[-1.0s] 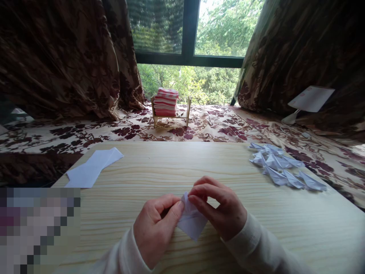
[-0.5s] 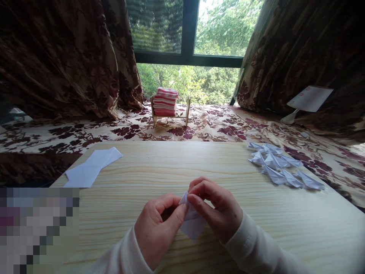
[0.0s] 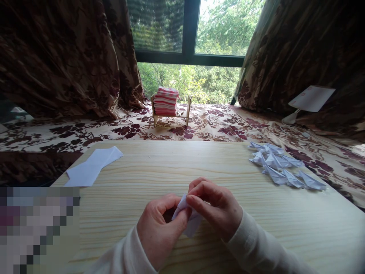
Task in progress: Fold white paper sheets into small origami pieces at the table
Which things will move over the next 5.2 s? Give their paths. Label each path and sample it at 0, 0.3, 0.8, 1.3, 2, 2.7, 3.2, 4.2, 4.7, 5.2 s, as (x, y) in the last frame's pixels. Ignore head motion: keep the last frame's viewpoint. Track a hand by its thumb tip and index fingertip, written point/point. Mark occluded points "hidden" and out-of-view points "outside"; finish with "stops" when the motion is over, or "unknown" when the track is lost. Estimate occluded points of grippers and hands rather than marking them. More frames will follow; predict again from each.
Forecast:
partly folded white origami paper: (189, 215) (186, 214) (187, 218) (191, 213) (185, 211) (185, 215) (187, 217) (185, 216) (182, 204) (187, 212)
left hand: (191, 209)/(195, 215) (190, 207)/(191, 217) (189, 210)/(191, 221) (196, 211)/(200, 213) (188, 204)/(191, 214) (191, 205)/(191, 217) (193, 206)/(197, 209) (189, 205)/(197, 216) (185, 197)/(189, 201) (193, 206)/(194, 212)
right hand: (188, 198)/(191, 205) (185, 204)/(188, 208) (189, 199)/(187, 210) (192, 190)/(192, 199) (194, 196)/(189, 198) (192, 201)/(189, 206) (193, 199)/(194, 204) (190, 202)/(187, 207) (196, 184)/(189, 196) (193, 188)/(200, 207)

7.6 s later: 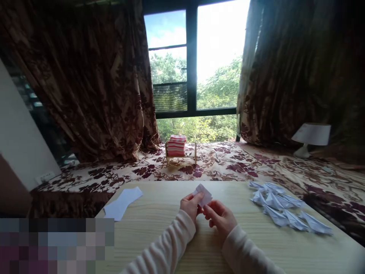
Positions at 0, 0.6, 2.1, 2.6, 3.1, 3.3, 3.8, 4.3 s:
partly folded white origami paper: (202, 196) (190, 220) (186, 224) (187, 224) (186, 222) (186, 222) (185, 223) (188, 226)
left hand: (206, 192)/(204, 198) (192, 218)/(191, 231) (192, 225)/(189, 237) (193, 224)/(191, 234) (192, 221)/(191, 230) (192, 221)/(190, 230) (191, 218)/(192, 231) (193, 223)/(192, 234)
right hand: (204, 205)/(206, 209) (196, 224)/(199, 227) (196, 223)/(194, 229) (196, 223)/(193, 228) (196, 226)/(193, 228) (195, 227)/(193, 228) (199, 222)/(191, 223) (197, 228)/(195, 226)

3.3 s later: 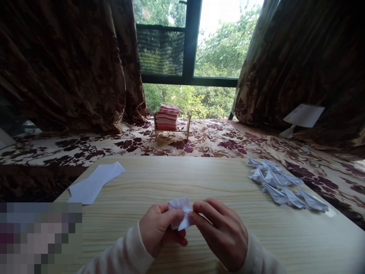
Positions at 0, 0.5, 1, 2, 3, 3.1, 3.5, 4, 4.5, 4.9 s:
partly folded white origami paper: (180, 212) (179, 213) (182, 216) (183, 211) (184, 215) (184, 215) (186, 219) (189, 223) (189, 225) (190, 228)
left hand: (189, 212)/(186, 221) (188, 207)/(187, 220) (190, 212)/(188, 225) (188, 206)/(190, 215) (186, 203)/(191, 207) (187, 204)/(192, 207) (187, 205)/(193, 206) (193, 211)/(197, 213) (195, 216)/(197, 223) (196, 217)/(200, 224)
right hand: (195, 220)/(189, 219) (199, 212)/(188, 214) (194, 216)/(192, 215) (196, 204)/(193, 212) (196, 217)/(187, 204) (196, 216)/(188, 203) (196, 213)/(191, 212) (197, 211)/(196, 215) (195, 212)/(196, 217) (193, 213)/(195, 218)

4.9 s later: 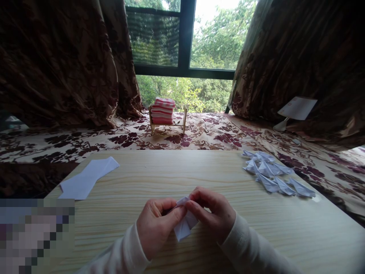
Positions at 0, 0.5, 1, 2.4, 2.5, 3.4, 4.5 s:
left hand: (190, 207)/(194, 214) (192, 210)/(191, 219) (190, 209)/(193, 214) (188, 205)/(190, 216) (188, 206)/(189, 217) (190, 214)/(183, 227) (190, 211)/(188, 227)
right hand: (188, 203)/(189, 209) (193, 195)/(194, 210) (192, 206)/(188, 203) (190, 204)/(189, 208) (190, 204)/(190, 208) (194, 197)/(193, 206) (194, 206)/(192, 207)

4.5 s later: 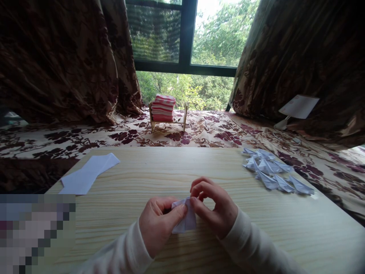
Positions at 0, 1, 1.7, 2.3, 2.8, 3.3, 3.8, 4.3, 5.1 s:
partly folded white origami paper: (184, 215) (185, 209) (188, 223) (189, 223) (191, 214) (187, 226) (179, 196) (181, 200) (178, 192)
left hand: (190, 206)/(188, 222) (191, 202)/(192, 213) (197, 213)/(193, 231) (198, 213)/(195, 233) (196, 214)/(195, 228) (195, 215)/(194, 234) (179, 192)/(183, 197) (186, 201)/(188, 204) (179, 190)/(186, 196)
right hand: (194, 201)/(192, 202) (192, 189)/(193, 205) (188, 203)/(193, 217) (188, 201)/(192, 211) (191, 194)/(197, 205) (186, 205)/(198, 220) (183, 202)/(188, 213) (190, 193)/(189, 202) (185, 210)/(180, 200)

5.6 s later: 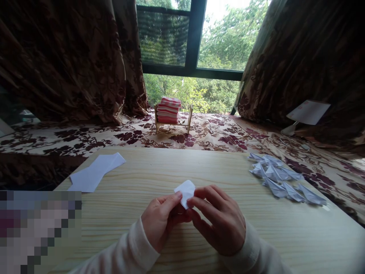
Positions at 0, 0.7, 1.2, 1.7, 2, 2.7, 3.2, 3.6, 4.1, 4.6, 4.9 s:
partly folded white origami paper: (185, 194) (186, 195) (188, 194) (190, 194) (190, 194) (191, 194) (188, 195) (189, 194) (192, 200) (189, 201) (188, 202)
left hand: (187, 193)/(193, 200) (186, 195)/(192, 204) (189, 196)/(194, 206) (191, 198)/(195, 205) (191, 198)/(195, 204) (193, 203)/(193, 204) (191, 205)/(188, 215) (192, 205)/(191, 213) (187, 196)/(188, 200) (192, 202)/(192, 201) (187, 196)/(189, 197)
right hand: (193, 210)/(187, 206) (196, 206)/(190, 207) (193, 210)/(190, 215) (194, 208)/(193, 214) (195, 205)/(196, 212) (191, 203)/(194, 209) (191, 206)/(191, 213) (193, 203)/(194, 212) (193, 208)/(195, 216) stops

